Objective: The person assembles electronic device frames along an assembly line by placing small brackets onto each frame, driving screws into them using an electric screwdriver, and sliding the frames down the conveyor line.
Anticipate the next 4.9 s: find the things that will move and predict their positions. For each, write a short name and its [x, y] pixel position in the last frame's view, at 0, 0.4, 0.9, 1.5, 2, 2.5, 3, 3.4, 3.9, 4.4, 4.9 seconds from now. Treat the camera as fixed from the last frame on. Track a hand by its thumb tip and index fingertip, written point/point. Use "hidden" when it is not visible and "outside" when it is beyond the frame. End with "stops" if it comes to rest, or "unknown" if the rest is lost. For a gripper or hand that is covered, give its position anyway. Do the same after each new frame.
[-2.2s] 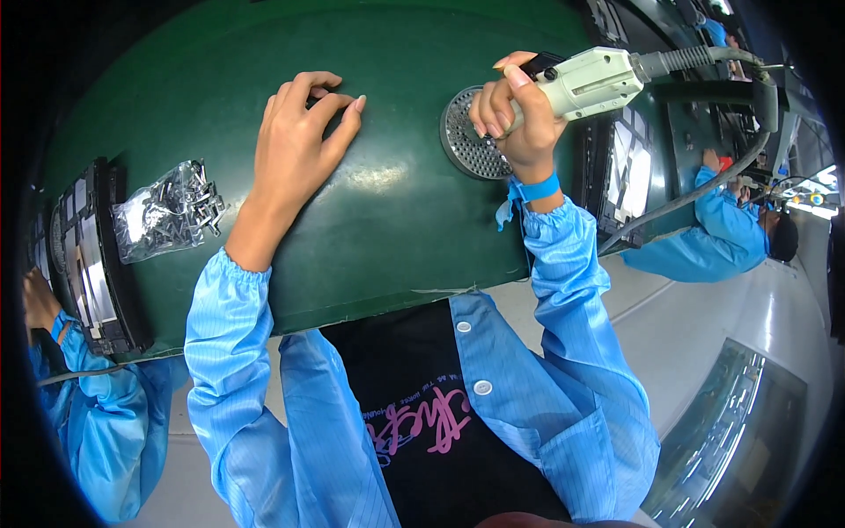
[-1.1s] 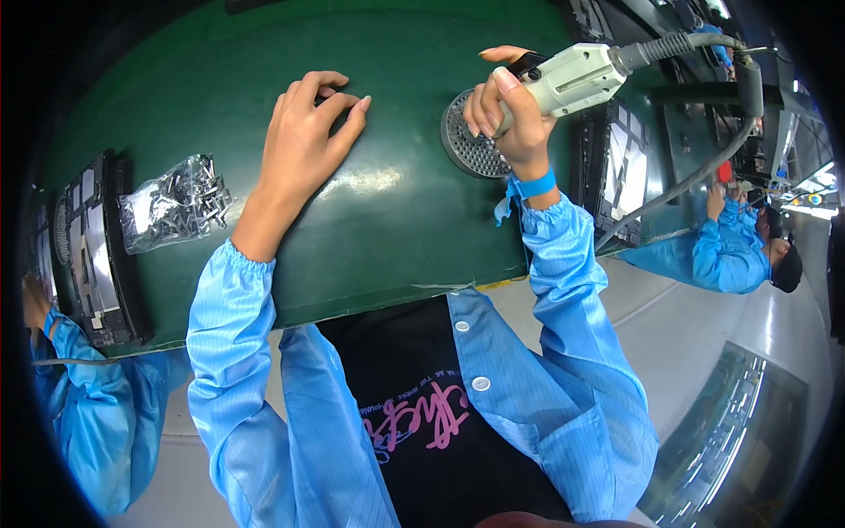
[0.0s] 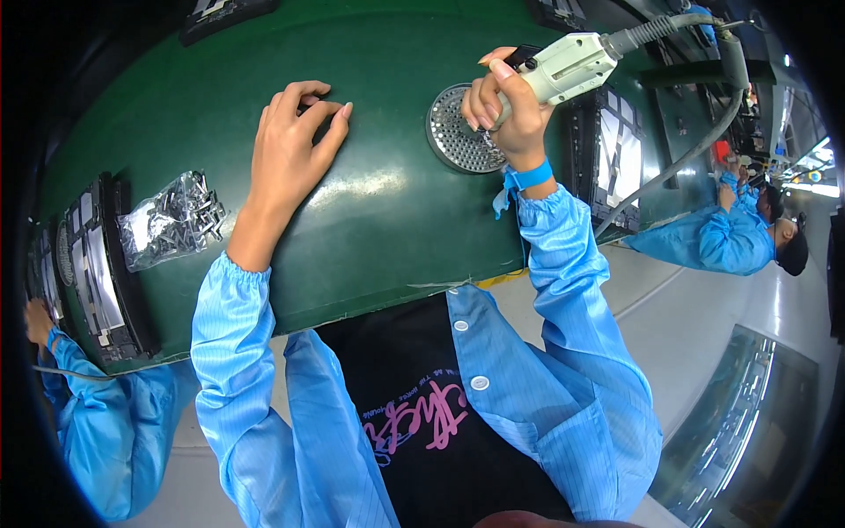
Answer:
pale green electric screwdriver: [561, 71] [560, 72] [567, 68] [511, 74] [507, 61] [587, 68] [583, 71] [586, 74] [588, 79] outside outside
black and silver tablet frame: [560, 11] [560, 11] [560, 11] [560, 11] outside [343, 164] [372, 201] stops
small metal bracket: hidden hidden hidden hidden hidden hidden [224, 221] [233, 196] [295, 109] stops
left hand: [345, 114]/[336, 108] [348, 116]/[340, 108] [347, 112]/[338, 105] outside outside [319, 187]/[293, 175] [220, 237]/[209, 239] [225, 215]/[219, 209] [286, 117]/[283, 112] [286, 118]/[286, 114] [288, 121]/[292, 111]
right hand: [499, 65]/[487, 62] [493, 69]/[485, 68] [498, 67]/[488, 55] [470, 82]/[470, 63] [476, 70]/[485, 50] [526, 57]/[523, 44] [525, 63]/[516, 47] [526, 64]/[517, 48] [527, 70]/[519, 53] [382, 16]/[370, 19] [265, 32]/[248, 41]

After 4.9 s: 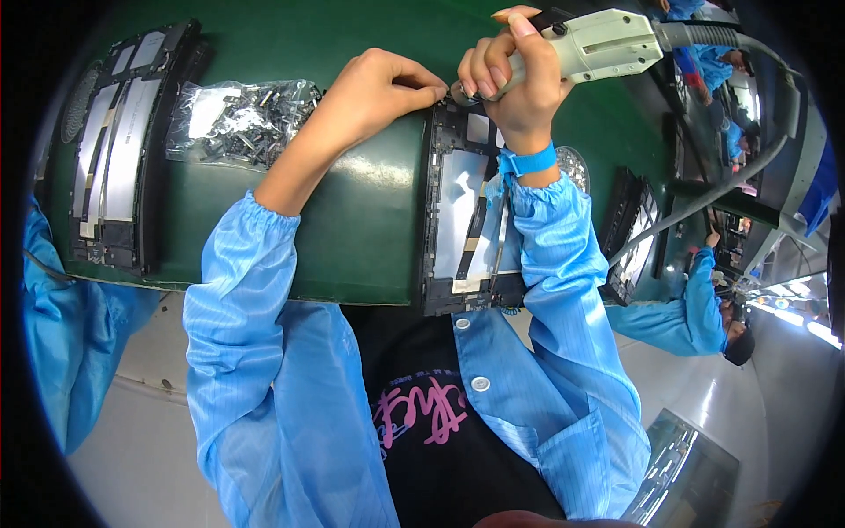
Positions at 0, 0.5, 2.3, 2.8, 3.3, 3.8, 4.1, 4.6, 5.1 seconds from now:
pale green electric screwdriver: [594, 48] [590, 48] [701, 169] [670, 207] [658, 198] [660, 197] [659, 197] [660, 193] [673, 225]
black and silver tablet frame: [473, 209] [473, 209] outside outside hidden hidden hidden hidden hidden
left hand: [440, 96]/[439, 88] [441, 94]/[441, 85] [462, 21]/outside [551, 27]/[562, 16] [519, 116]/[516, 106] [525, 116]/[522, 102] [525, 114]/[523, 100] [533, 90]/[537, 79] [643, 184]/[619, 157]
right hand: [525, 27]/[497, 15] [518, 23]/[499, 14] [701, 132]/[697, 120] [642, 178]/[639, 170] [627, 173]/[621, 163] [629, 174]/[622, 164] [626, 171]/[617, 165] [637, 169]/[641, 153] [659, 224]/[663, 200]

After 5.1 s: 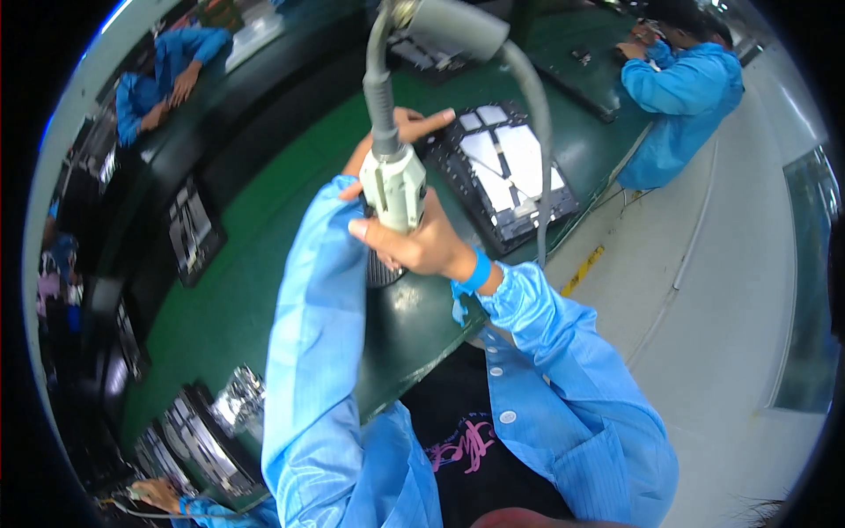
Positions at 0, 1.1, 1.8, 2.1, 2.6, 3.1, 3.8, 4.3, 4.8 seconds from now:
pale green electric screwdriver: [393, 185] [388, 234] [387, 165] [384, 164] [376, 169] [380, 175] [389, 149] [375, 158] [380, 161]
black and silver tablet frame: [508, 169] [274, 324] [338, 353] [337, 355] [330, 356] [337, 353] stops
small metal bracket: hidden hidden hidden hidden hidden hidden hidden [263, 378] [244, 348]
left hand: [449, 121]/[426, 129] [205, 296]/[213, 295] [326, 376]/[289, 378] [327, 376]/[286, 376] [397, 387]/[303, 383] [368, 313]/[286, 315] [272, 384]/[261, 383] [272, 380]/[268, 387] [240, 359]/[240, 350]
right hand: [357, 233]/[351, 203] [349, 285]/[331, 274] [352, 195]/[338, 187] [345, 198]/[336, 184] [339, 204]/[327, 194] [346, 208]/[331, 200] [356, 178]/[343, 170] [345, 190]/[332, 182] [349, 193]/[336, 184]

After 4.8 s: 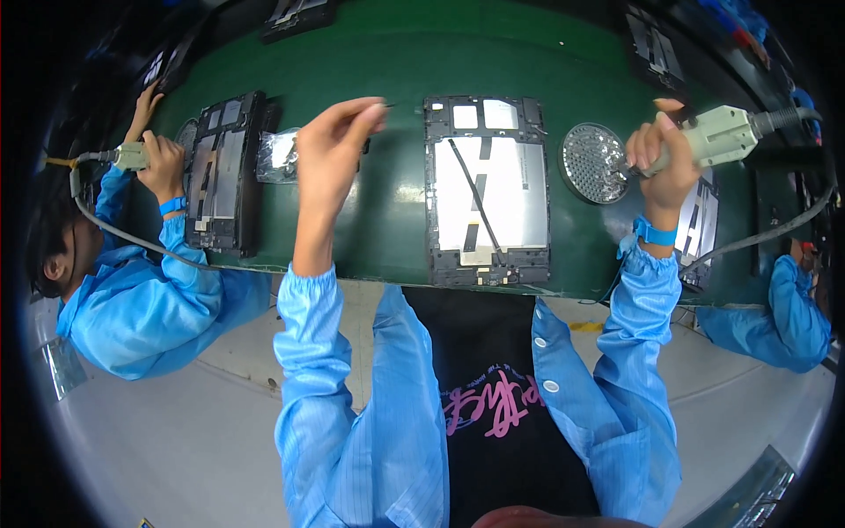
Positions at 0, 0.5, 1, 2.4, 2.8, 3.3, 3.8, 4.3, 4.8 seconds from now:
pale green electric screwdriver: [710, 139] [713, 141] [705, 123] [479, 20] [483, 21] [459, 17] [455, 28] outside [710, 91]
black and silver tablet frame: [487, 190] [487, 190] [487, 190] [487, 190] [487, 190] [487, 190] [487, 190] [473, 156] outside
small metal bracket: [389, 106] [435, 96] [440, 101] [444, 107] [443, 109] [444, 108] hidden hidden hidden
left hand: [377, 111]/[378, 104] [427, 99]/[425, 93] [432, 104]/[431, 99] [432, 114]/[441, 109] [433, 113]/[442, 107] [435, 114]/[441, 110] [429, 167]/[414, 150] [498, 252]/[465, 187] [408, 31]/outside
right hand: [665, 120]/[657, 100] [665, 122]/[658, 101] [652, 104]/[642, 83] [429, 36]/[414, 33] [446, 34]/[413, 38] [409, 42]/[409, 49] [396, 51]/[404, 61] outside [669, 68]/[663, 58]

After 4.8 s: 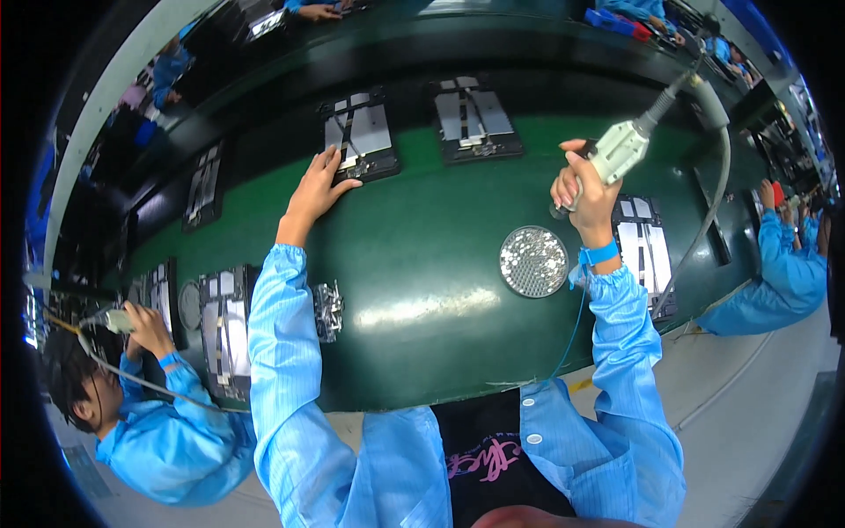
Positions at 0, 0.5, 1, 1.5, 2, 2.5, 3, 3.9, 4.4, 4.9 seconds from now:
pale green electric screwdriver: [614, 154] [595, 183] [591, 184] [606, 182] [590, 194] [581, 201] [577, 206] [587, 203] stops
black and silver tablet frame: [359, 135] [342, 140] stops
black and silver tablet frame: [473, 119] [469, 116] [452, 115] [435, 297] [453, 303] stops
small metal bracket: hidden hidden hidden hidden [337, 281] [313, 247] [365, 226] [394, 221] stops
left hand: [360, 183]/[339, 152] [456, 119]/[410, 117] [423, 95]/[396, 84] [413, 302]/[381, 276] [343, 295]/[330, 291] [315, 258]/[312, 249] [363, 239]/[361, 227] [386, 227]/[384, 224] stops
right hand: [572, 154]/[566, 146] [554, 183]/[550, 175] [547, 193]/[545, 184] [561, 186]/[553, 176] [540, 210]/[532, 198] [538, 213]/[524, 201] [533, 215]/[517, 207] [545, 211]/[525, 193] [549, 218]/[529, 199] [548, 219]/[528, 201]

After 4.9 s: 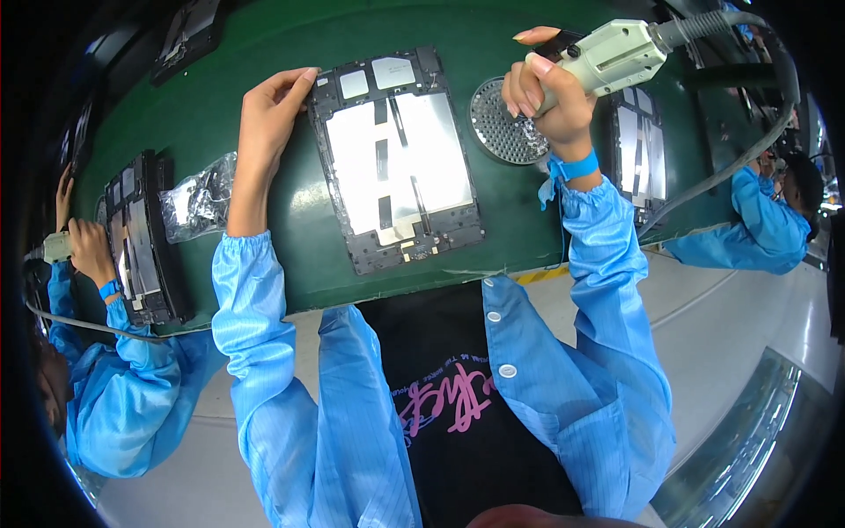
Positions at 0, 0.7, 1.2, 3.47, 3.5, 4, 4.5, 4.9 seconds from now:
pale green electric screwdriver: [607, 61] outside outside outside outside [640, 38] [634, 101] [637, 114]
black and silver tablet frame: [395, 160] [395, 160] [395, 160] [332, 45] [328, 32] outside [305, 1] hidden
small metal bracket: [325, 71] [343, 91] [337, 91] hidden hidden hidden hidden hidden
left hand: [314, 74]/[315, 74] [328, 96]/[335, 89] [325, 97]/[334, 93] [351, 122]/[311, 78] [339, 97]/[301, 57] [306, 6]/outside [349, 97]/[347, 83] [353, 99]/[351, 88]
right hand: [546, 63]/[519, 35] [319, 0]/[297, 8] [289, 25]/[278, 34] outside outside [586, 19]/[568, 13] [572, 92]/[556, 89] [576, 107]/[559, 99]

